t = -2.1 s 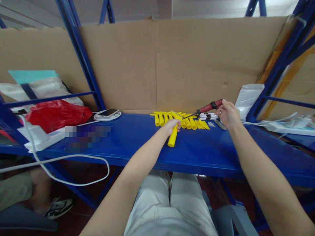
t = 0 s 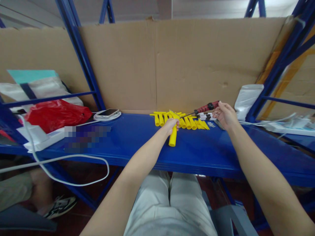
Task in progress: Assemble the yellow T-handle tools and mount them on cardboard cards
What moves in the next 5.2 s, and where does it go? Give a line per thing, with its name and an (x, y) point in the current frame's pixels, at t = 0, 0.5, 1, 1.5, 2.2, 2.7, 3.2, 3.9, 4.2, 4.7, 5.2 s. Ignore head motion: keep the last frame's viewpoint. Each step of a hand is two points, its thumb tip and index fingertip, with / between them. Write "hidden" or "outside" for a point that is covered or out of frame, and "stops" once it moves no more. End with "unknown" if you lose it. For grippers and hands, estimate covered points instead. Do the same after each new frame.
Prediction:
red and black screwdriver: (200, 110) (202, 110) (203, 111) (203, 110) (203, 111) (204, 112) (204, 112) (203, 110) (203, 111) (206, 111) (198, 119)
right hand: (217, 100)/(219, 106) (218, 99)/(219, 106) (221, 99)/(222, 107) (218, 100)/(220, 106) (215, 101)/(218, 105) (218, 100)/(222, 108) (217, 101)/(223, 109) (214, 102)/(218, 106) (215, 103)/(220, 107) (218, 100)/(224, 108) (205, 107)/(212, 112)

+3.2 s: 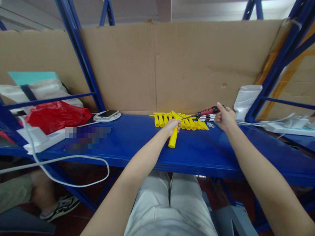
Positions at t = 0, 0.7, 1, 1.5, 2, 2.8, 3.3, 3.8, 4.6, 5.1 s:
yellow T-handle scraper tool: (175, 132) (174, 131) (175, 132) (175, 132) (175, 132) (175, 132) (176, 132) (176, 132) (180, 131) (183, 131)
red and black screwdriver: (204, 113) (202, 111) (203, 111) (205, 112) (198, 120) (190, 130) stops
left hand: (181, 124)/(179, 121) (180, 124)/(179, 121) (181, 124)/(179, 122) (180, 123)/(179, 121) (181, 123)/(180, 121) (181, 122)/(180, 121) (181, 123)/(181, 121) (181, 123)/(181, 121) (185, 129)/(187, 117) (189, 130)/(192, 115)
right hand: (217, 101)/(223, 109) (213, 103)/(217, 107) (214, 103)/(220, 108) (217, 101)/(224, 109) (204, 108)/(212, 113) (199, 124)/(197, 125) unknown

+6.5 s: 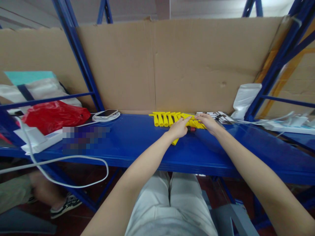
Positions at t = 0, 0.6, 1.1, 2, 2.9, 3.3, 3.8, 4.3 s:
left hand: (185, 127)/(191, 116) (182, 126)/(188, 112) (183, 126)/(183, 111) (184, 127)/(184, 112) (184, 127)/(184, 112) (187, 127)/(186, 113) (191, 130)/(191, 116) (191, 131)/(192, 116)
right hand: (193, 117)/(195, 118) (207, 113)/(204, 115) (215, 125)/(211, 124) (212, 125)/(211, 126) (211, 126)/(209, 127) (211, 125)/(209, 127) (193, 118)/(198, 116) (192, 118)/(196, 117)

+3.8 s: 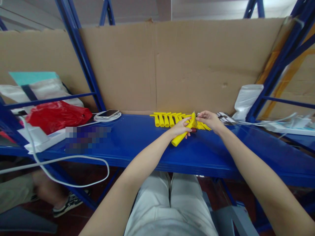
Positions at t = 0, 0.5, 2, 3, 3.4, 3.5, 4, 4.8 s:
yellow T-handle scraper tool: (184, 132) (184, 132) (179, 126) (181, 128) (181, 128) (181, 128) (181, 128) (178, 127)
red and black screwdriver: (193, 130) (193, 130) (186, 127) (211, 111) (210, 112) (210, 112) (211, 112) (204, 110)
left hand: (192, 131)/(192, 117) (192, 132)/(193, 117) (184, 122)/(178, 112) (187, 125)/(186, 116) (188, 126)/(186, 116) (188, 126)/(186, 116) (188, 126)/(186, 116) (183, 124)/(180, 112)
right hand: (194, 118)/(199, 117) (193, 119)/(198, 117) (188, 129)/(189, 128) (228, 102)/(229, 107) (228, 102)/(228, 107) (227, 102)/(229, 107) (228, 104)/(229, 107) (220, 99)/(221, 103)

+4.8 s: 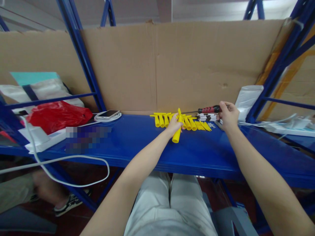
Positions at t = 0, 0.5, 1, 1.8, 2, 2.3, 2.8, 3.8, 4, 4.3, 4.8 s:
red and black screwdriver: (204, 110) (202, 106) (203, 108) (203, 108) (203, 106) (201, 107) (200, 106) (198, 107) (200, 107) (202, 108) (198, 115)
left hand: (183, 125)/(180, 112) (179, 123)/(176, 108) (180, 123)/(177, 108) (181, 124)/(176, 108) (180, 124)/(176, 108) (180, 122)/(176, 107) (179, 121)/(175, 107) (178, 122)/(173, 106) (179, 123)/(174, 108) (180, 123)/(177, 109) (180, 123)/(175, 111)
right hand: (220, 100)/(221, 104) (223, 98)/(220, 106) (223, 98)/(219, 106) (223, 98)/(219, 106) (223, 99)/(221, 106) (222, 99)/(221, 108) (219, 100)/(218, 107) (215, 102)/(216, 108) (219, 100)/(219, 109) (219, 100)/(220, 109) unknown

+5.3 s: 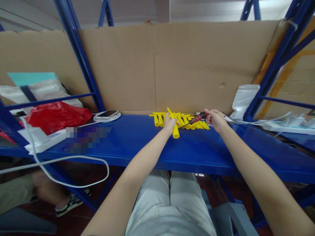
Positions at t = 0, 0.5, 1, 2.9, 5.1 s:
red and black screwdriver: (194, 121) (181, 128) stops
clear plastic sleeve: hidden hidden hidden (234, 117) (185, 118)
left hand: (177, 119)/(171, 111) (176, 121)/(171, 109) (179, 123)/(182, 115) (178, 123)/(178, 115) unknown
right hand: (202, 108)/(211, 113) (192, 130)/(196, 128) (191, 130)/(197, 130) (229, 120)/(231, 117) (192, 119)/(194, 119)

